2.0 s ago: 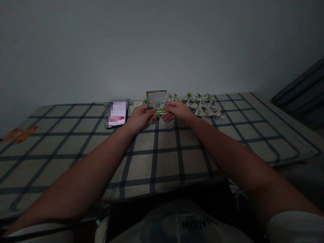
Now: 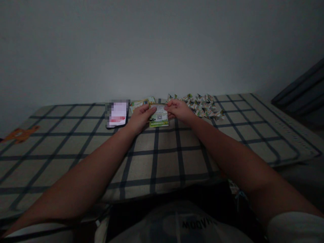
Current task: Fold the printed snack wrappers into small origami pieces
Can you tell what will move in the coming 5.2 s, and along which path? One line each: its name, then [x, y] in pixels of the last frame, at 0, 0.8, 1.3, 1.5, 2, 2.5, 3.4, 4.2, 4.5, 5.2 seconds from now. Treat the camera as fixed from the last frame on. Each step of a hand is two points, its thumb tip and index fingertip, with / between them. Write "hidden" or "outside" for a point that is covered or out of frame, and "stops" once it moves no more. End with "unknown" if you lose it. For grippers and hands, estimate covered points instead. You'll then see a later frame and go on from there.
green and white printed snack wrapper: [159, 115] [160, 115] [160, 111] [159, 109] [156, 105] [154, 101] [153, 106] [159, 108] [160, 110] [161, 117]
left hand: [158, 109]/[158, 109] [159, 110]/[160, 107] [158, 109]/[159, 107] [159, 109]/[159, 107] [155, 105]/[155, 105] [156, 106]/[156, 105] [156, 107]/[156, 104] [161, 113]/[160, 109] stops
right hand: [163, 109]/[167, 107] [164, 104]/[166, 106] [164, 106]/[167, 106] [163, 106]/[165, 105] [162, 107]/[162, 105] [162, 108]/[163, 104] [160, 111]/[160, 106] [163, 103]/[165, 101] [163, 105]/[164, 105] [162, 110]/[162, 111]

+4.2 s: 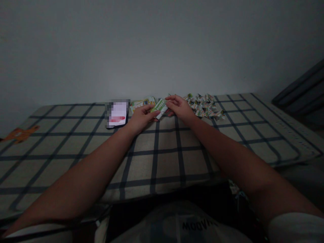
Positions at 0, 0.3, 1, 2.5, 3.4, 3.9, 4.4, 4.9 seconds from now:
green and white printed snack wrapper: [159, 108] [161, 110] [161, 117] [159, 113] [161, 112] [162, 122] stops
left hand: [162, 112]/[161, 109] [163, 114]/[162, 113] [162, 113]/[161, 115] [158, 110]/[154, 114] [159, 109]/[155, 114] [159, 112]/[158, 114] [161, 118]/[162, 117] [162, 114]/[161, 114]
right hand: [163, 103]/[165, 101] [164, 104]/[164, 105] [162, 109]/[162, 110] [160, 108]/[161, 110] [162, 106]/[165, 110] [161, 117]/[164, 120] stops

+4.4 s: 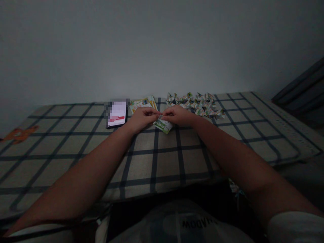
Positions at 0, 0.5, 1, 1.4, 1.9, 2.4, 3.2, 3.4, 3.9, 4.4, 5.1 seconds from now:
green and white printed snack wrapper: [163, 125] [162, 123] [160, 123] [161, 113] [161, 114] [160, 110] [159, 107] [158, 107] [156, 105] [159, 106] [159, 112]
left hand: [160, 117]/[161, 116] [161, 113]/[161, 114] [159, 111]/[158, 114] [158, 109]/[154, 116] [159, 110]/[154, 118] [157, 107]/[153, 114] [157, 107]/[153, 114] [157, 106]/[152, 113] [157, 109]/[153, 114] [160, 110]/[157, 117] [159, 112]/[160, 111]
right hand: [161, 119]/[166, 122] [161, 117]/[165, 120] [160, 115]/[163, 118] [162, 107]/[166, 111] [163, 104]/[167, 108] [161, 107]/[164, 109] [161, 108]/[163, 107] [161, 108]/[162, 107] [161, 110]/[161, 107] [163, 109]/[164, 107] [162, 110]/[165, 108]

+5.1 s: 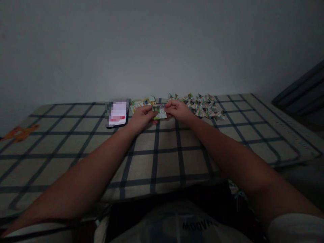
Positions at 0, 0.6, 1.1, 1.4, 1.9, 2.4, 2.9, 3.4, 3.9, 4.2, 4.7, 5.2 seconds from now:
right hand: [163, 111]/[166, 108] [163, 110]/[165, 106] [161, 109]/[166, 107] [162, 108]/[165, 106] [161, 110]/[164, 108] [163, 107]/[165, 110] [163, 107]/[163, 108] [158, 120]/[159, 106] [159, 118]/[161, 114] [163, 109]/[163, 111] [163, 107]/[163, 107] [161, 107]/[164, 110]

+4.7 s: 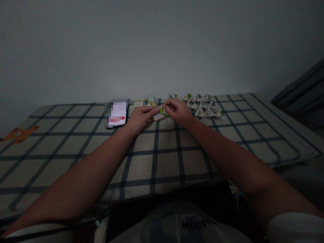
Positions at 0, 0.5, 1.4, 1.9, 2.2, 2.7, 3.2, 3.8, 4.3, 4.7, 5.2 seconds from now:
left hand: [161, 110]/[160, 109] [159, 108]/[159, 108] [158, 107]/[158, 110] [158, 107]/[157, 109] [157, 107]/[157, 108] [157, 108]/[156, 109] [159, 110]/[157, 113] [160, 117]/[158, 119] [158, 110]/[156, 113] [161, 114]/[155, 118] [160, 115]/[154, 121]
right hand: [163, 107]/[163, 107] [161, 107]/[163, 110] [162, 106]/[163, 109] [163, 105]/[163, 107] [163, 105]/[163, 107] [163, 106]/[163, 107] [162, 108]/[162, 110] [161, 112]/[162, 111] [159, 108]/[161, 107] [159, 110]/[166, 113] [159, 114]/[164, 115]

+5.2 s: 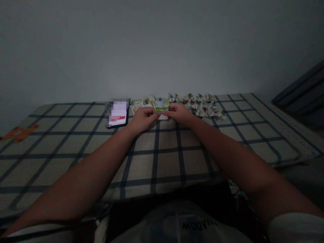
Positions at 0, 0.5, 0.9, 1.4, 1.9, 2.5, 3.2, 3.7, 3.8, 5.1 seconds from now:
green and white printed snack wrapper: [162, 109] [163, 109] [162, 108] [162, 106] [161, 109] [161, 107] [160, 105] [160, 103] [160, 103] [159, 110]
left hand: [161, 114]/[154, 121] [163, 113]/[154, 121] [163, 113]/[158, 120] [163, 113]/[162, 117] [160, 108]/[157, 114] [162, 108]/[158, 115] [161, 109]/[157, 111] [160, 107]/[156, 110] [160, 107]/[157, 110] [163, 113]/[162, 106]
right hand: [159, 114]/[165, 115] [163, 108]/[171, 112] [163, 102]/[167, 111] [164, 101]/[168, 111] [162, 112]/[169, 113] [160, 110]/[164, 112] [161, 113]/[163, 111] [159, 114]/[162, 109] [160, 113]/[162, 109] [162, 110]/[165, 110]

